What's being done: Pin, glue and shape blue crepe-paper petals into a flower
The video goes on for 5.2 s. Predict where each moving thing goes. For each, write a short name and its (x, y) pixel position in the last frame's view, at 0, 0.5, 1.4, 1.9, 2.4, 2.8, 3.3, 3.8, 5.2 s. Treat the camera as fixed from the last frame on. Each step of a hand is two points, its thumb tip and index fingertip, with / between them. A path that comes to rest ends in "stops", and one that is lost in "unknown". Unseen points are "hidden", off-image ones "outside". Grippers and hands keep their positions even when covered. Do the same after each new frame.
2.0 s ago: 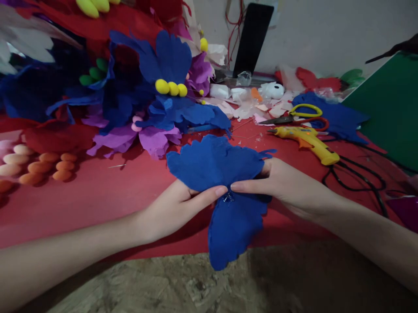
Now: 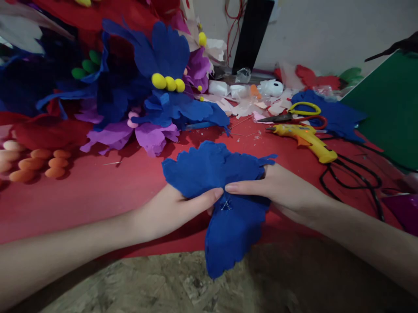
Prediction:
blue crepe-paper butterfly-shaped petals: (225, 197) (226, 196) (223, 194) (224, 188) (224, 190) (221, 192) (223, 189) (228, 179) (223, 191)
left hand: (220, 190)/(219, 204) (221, 190)/(214, 209) (219, 191)/(225, 188) (219, 190)/(224, 207) (219, 187)/(223, 194) (216, 190)/(229, 183) (221, 187)/(231, 188) (224, 194)/(214, 221) (222, 189)/(228, 197)
right hand: (224, 197)/(216, 181) (225, 177)/(217, 174) (225, 200)/(221, 189) (226, 191)/(220, 184) (227, 194)/(219, 182) (222, 196)/(223, 196) (221, 190)/(223, 187) (228, 177)/(226, 171) (224, 197)/(216, 180)

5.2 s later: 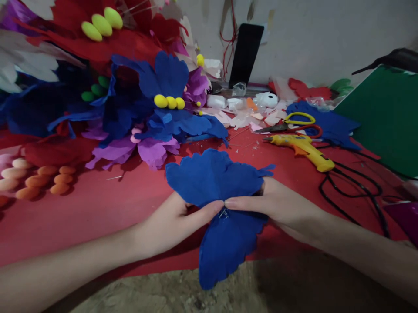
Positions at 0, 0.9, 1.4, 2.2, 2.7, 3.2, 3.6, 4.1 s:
blue crepe-paper butterfly-shaped petals: (223, 205) (217, 212) (219, 215) (218, 217) (217, 215) (221, 209) stops
left hand: (222, 204)/(228, 212) (218, 203)/(235, 188) (221, 207)/(239, 193) (219, 207)/(234, 190) (220, 198)/(232, 184) (222, 198)/(238, 186) (222, 200)/(239, 186) (217, 201)/(207, 213)
right hand: (224, 212)/(216, 194) (223, 210)/(215, 204) (223, 214)/(213, 205) (223, 227)/(210, 207) (220, 213)/(215, 210) (226, 207)/(216, 199) stops

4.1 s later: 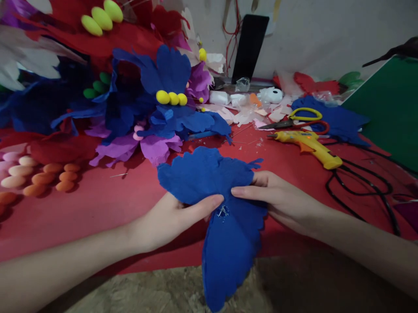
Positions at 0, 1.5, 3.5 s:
blue crepe-paper butterfly-shaped petals: (224, 205) (222, 194) (224, 179)
left hand: (221, 198)/(211, 210) (211, 186)/(205, 205) (196, 166)/(209, 187)
right hand: (232, 204)/(222, 196) (235, 201)/(226, 194) (238, 190)/(231, 178)

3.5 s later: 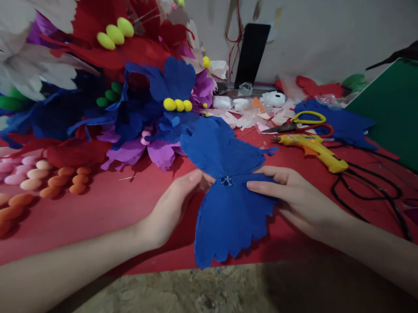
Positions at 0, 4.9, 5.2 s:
blue crepe-paper butterfly-shaped petals: (229, 183) (250, 183) (237, 171)
left hand: (202, 170)/(214, 191) (230, 199)/(227, 206) (229, 198)/(226, 191)
right hand: (242, 193)/(235, 182) (273, 142)/(266, 154) (246, 179)/(243, 189)

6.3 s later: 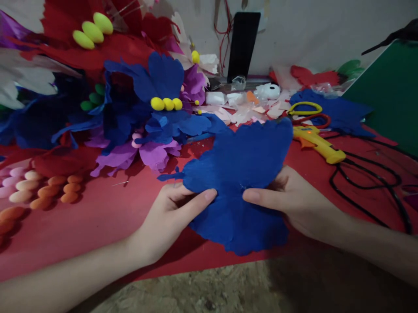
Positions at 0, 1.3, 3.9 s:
left hand: (217, 197)/(219, 210) (220, 198)/(218, 222) (218, 196)/(217, 220)
right hand: (238, 197)/(225, 193) (230, 205)/(219, 177) (226, 206)/(216, 197)

